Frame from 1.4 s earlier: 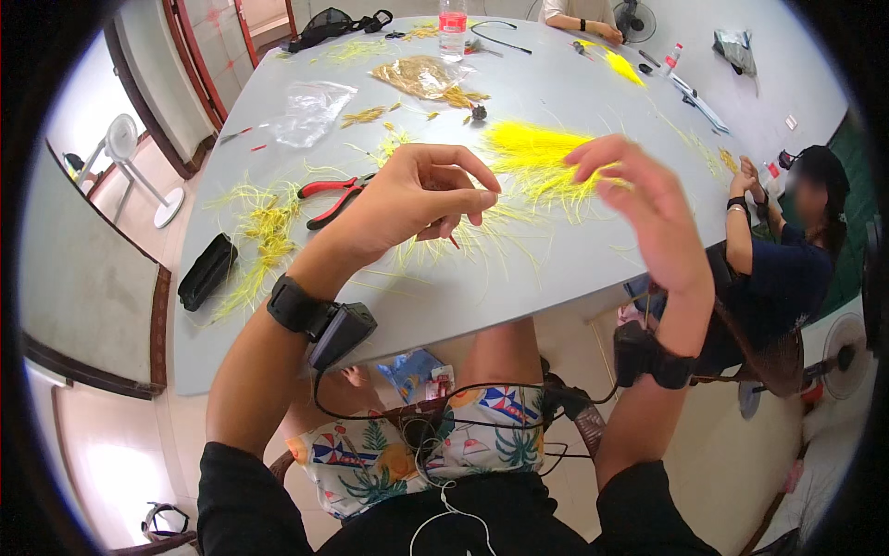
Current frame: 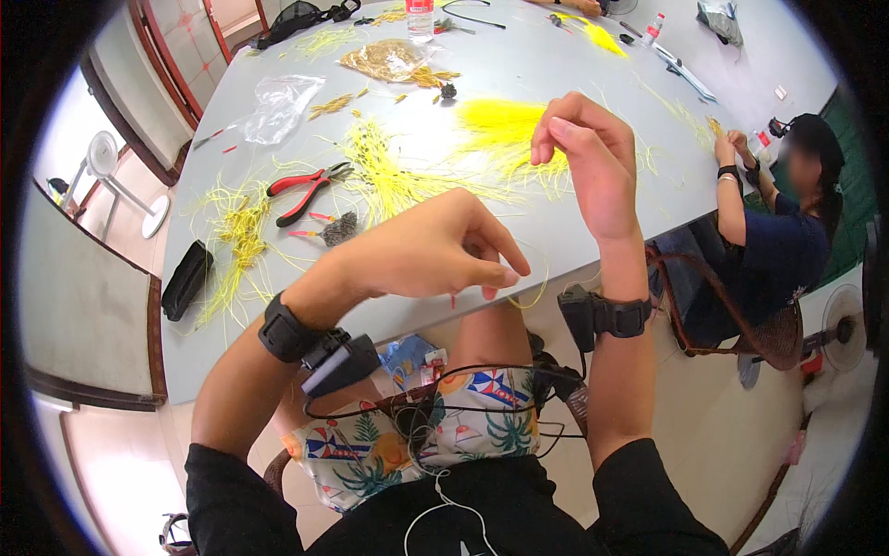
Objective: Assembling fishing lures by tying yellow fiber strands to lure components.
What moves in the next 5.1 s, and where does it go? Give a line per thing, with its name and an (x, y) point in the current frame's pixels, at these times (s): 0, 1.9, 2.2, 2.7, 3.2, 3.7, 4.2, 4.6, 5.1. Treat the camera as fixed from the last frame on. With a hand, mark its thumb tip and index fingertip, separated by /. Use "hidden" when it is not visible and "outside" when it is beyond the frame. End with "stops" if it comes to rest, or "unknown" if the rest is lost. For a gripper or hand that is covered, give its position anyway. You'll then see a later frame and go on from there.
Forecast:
red stick tool with a dark gray clump: (456, 289) (423, 184) (431, 172) (436, 181) (437, 150) (433, 143) (425, 132) stops
thin yellow fiber strand: (543, 271) (476, 167) (454, 165) (455, 173) (473, 143) (484, 137) (468, 143) stops
left hand: (515, 282)/(523, 272) (463, 136)/(468, 125) (414, 75)/(474, 93) (438, 86)/(491, 105) (468, 150)/(467, 130) (466, 140)/(463, 125) (434, 118)/(422, 104) (436, 118)/(424, 106) (441, 119)/(427, 107)
right hand: (559, 121)/(543, 139) (487, 160)/(482, 192) (458, 160)/(459, 156) (456, 170)/(459, 168) (476, 136)/(476, 139) (516, 123)/(502, 133) (494, 138)/(479, 146) stops

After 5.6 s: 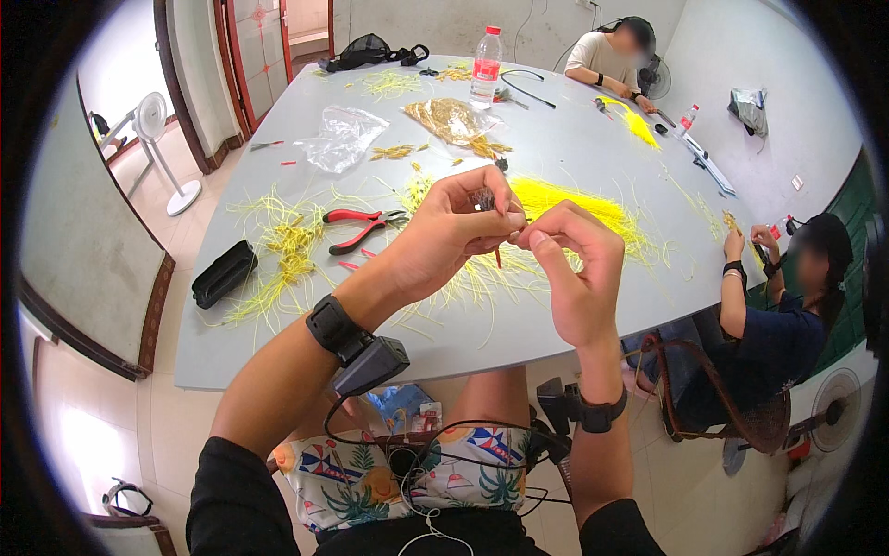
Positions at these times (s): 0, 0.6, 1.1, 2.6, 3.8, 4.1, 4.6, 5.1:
red stick tool with a dark gray clump: (486, 213) (489, 221) (493, 217) (417, 160) (396, 229) (389, 172) (397, 176) (420, 189)
thin yellow fiber strand: (525, 232) (536, 221) (521, 235) (467, 183) (449, 232) hidden hidden hidden
left hand: (519, 219)/(498, 210) (529, 226)/(507, 223) (503, 226)/(505, 222) (459, 158)/(455, 158) (440, 214)/(435, 200) (418, 179)/(414, 173) (424, 180)/(421, 174) (453, 194)/(451, 186)
right hand: (536, 233)/(527, 237) (536, 221)/(538, 221) (522, 231)/(529, 234) (559, 237)/(563, 243) (607, 265)/(605, 255) (602, 277)/(602, 267) (580, 281)/(581, 270) (589, 250)/(595, 247)

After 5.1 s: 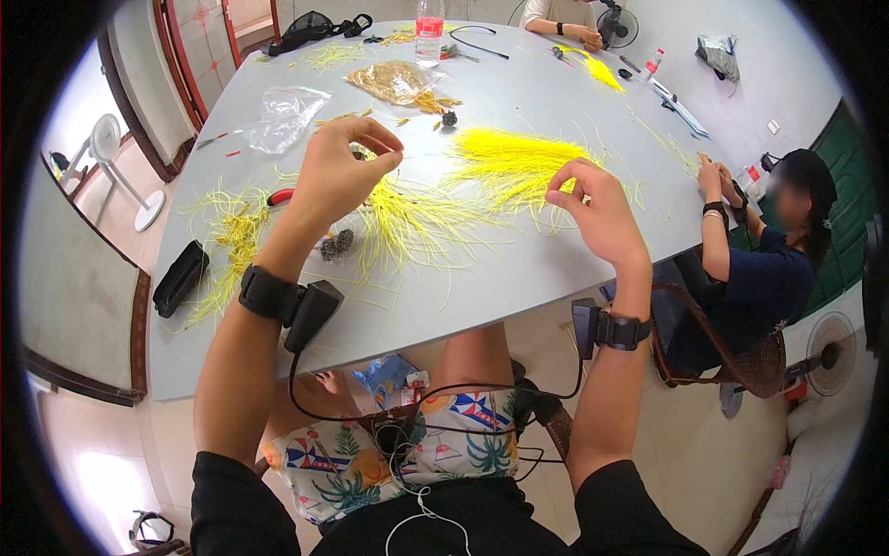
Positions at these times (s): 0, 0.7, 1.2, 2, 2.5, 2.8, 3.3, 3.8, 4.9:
red stick tool with a dark gray clump: (361, 154) (373, 166) (379, 168) (420, 200) (399, 184) (396, 191) (413, 219) (415, 212) (428, 199)
thin yellow fiber strand: hidden hidden (539, 225) (499, 200) (478, 158) (477, 142) (484, 152) (471, 175) (444, 195)
left hand: (395, 155)/(393, 147) (415, 164)/(412, 161) (422, 168)/(418, 165) (478, 191)/(470, 193) (416, 111)/(424, 123) (411, 123)/(417, 129) (448, 148)/(463, 144) (458, 151)/(459, 157) (418, 106)/(481, 120)
right hand: (551, 196)/(558, 192) (553, 212)/(552, 202) (543, 224)/(548, 219) (521, 217)/(528, 213) (551, 212)/(549, 206) (572, 168)/(540, 161) (581, 154)/(515, 151) (512, 177)/(472, 179) (449, 193)/(453, 187)

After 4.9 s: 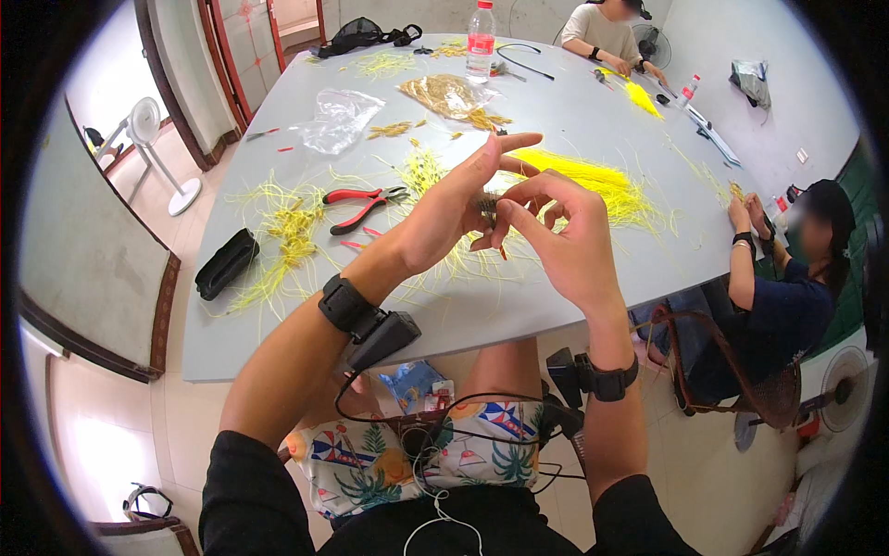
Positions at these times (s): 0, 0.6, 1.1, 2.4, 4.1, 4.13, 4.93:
red stick tool with a dark gray clump: (488, 213) (493, 210) (508, 191) (496, 181) (500, 191) (499, 192) (512, 212)
thin yellow fiber strand: (501, 210) (498, 215) (531, 195) (535, 192) (528, 194) (527, 195) (535, 221)
left hand: (489, 126)/(538, 143) (499, 138)/(544, 160) (524, 195)/(516, 175) (518, 183)/(502, 167) (524, 199)/(507, 180) (524, 200)/(507, 181) (531, 225)/(521, 207)
right hand: (506, 209)/(509, 203) (504, 217)/(508, 206) (533, 191)/(536, 191) (562, 191)/(540, 213) (541, 180)/(522, 183) (540, 181)/(522, 184) (546, 214)/(544, 211)

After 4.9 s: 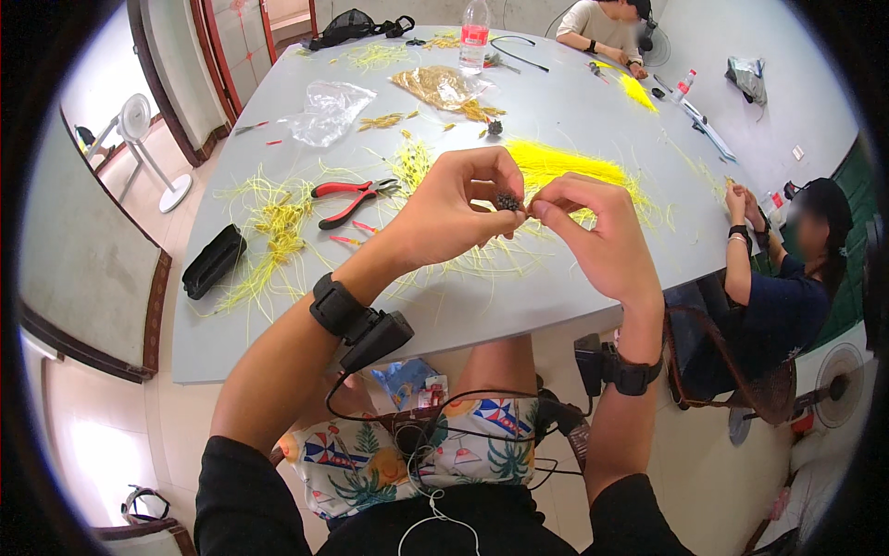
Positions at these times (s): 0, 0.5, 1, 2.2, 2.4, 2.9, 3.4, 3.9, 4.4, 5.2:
red stick tool with a dark gray clump: (507, 204) (512, 208) (512, 207) (513, 209) (515, 209) (510, 203) (502, 194) (484, 186) (480, 178) (481, 190)
thin yellow fiber strand: (531, 214) (536, 217) (540, 214) (539, 220) (541, 219) (547, 230) (527, 206) (514, 194) (520, 187) (525, 173)
left hand: (526, 219)/(517, 200) (533, 224)/(522, 203) (532, 225)/(522, 203) (532, 229)/(524, 207) (535, 229)/(525, 206) (538, 221)/(519, 194) (529, 204)/(506, 186) (511, 189)/(499, 175) (507, 185)/(496, 173) (512, 159)/(514, 158)
right hand: (542, 207)/(540, 203) (541, 200)/(537, 199) (550, 200)/(549, 200) (548, 207)/(540, 206) (550, 204)/(542, 202) (562, 182)/(546, 189) (527, 201)/(526, 208) (519, 188)/(522, 193) (539, 180)/(537, 186) (546, 175)/(534, 178)

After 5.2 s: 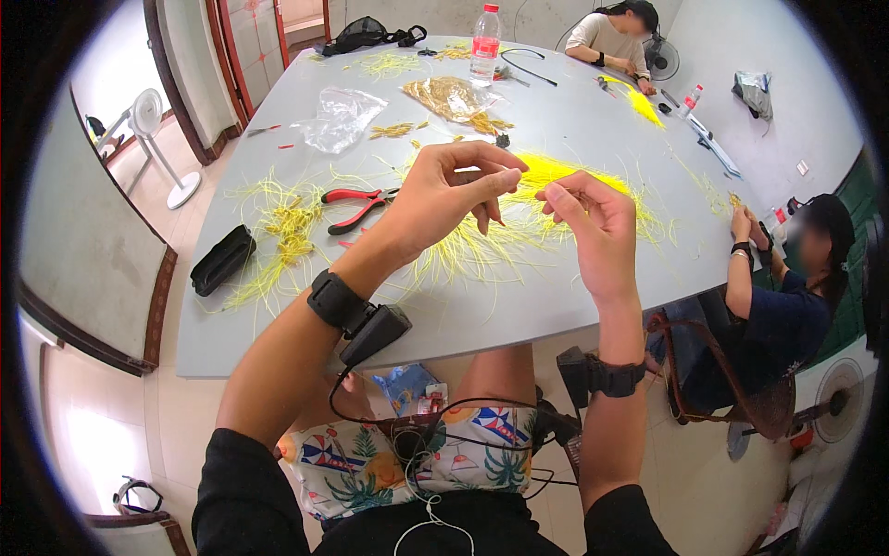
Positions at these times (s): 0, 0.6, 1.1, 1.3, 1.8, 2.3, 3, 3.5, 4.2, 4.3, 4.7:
red stick tool with a dark gray clump: (488, 203) (474, 192) (492, 216) (493, 219) (496, 219) (492, 215) (484, 197) (479, 193) (483, 210) stops
left hand: (519, 174)/(520, 173) (520, 190)/(522, 185) (525, 193)/(517, 195) (527, 195)/(518, 200) (523, 194)/(517, 205) (519, 185)/(518, 196) (516, 174)/(529, 177) (518, 176)/(523, 180) (518, 181)/(534, 171) (517, 179)/(533, 170) (513, 175)/(531, 171)
right hand: (550, 189)/(539, 193) (542, 192)/(529, 191) (528, 196)/(518, 201) (528, 199)/(518, 205) (533, 195)/(520, 198) (541, 187)/(524, 196) (553, 183)/(540, 191) (547, 182)/(534, 186) (554, 176)/(542, 177) stops

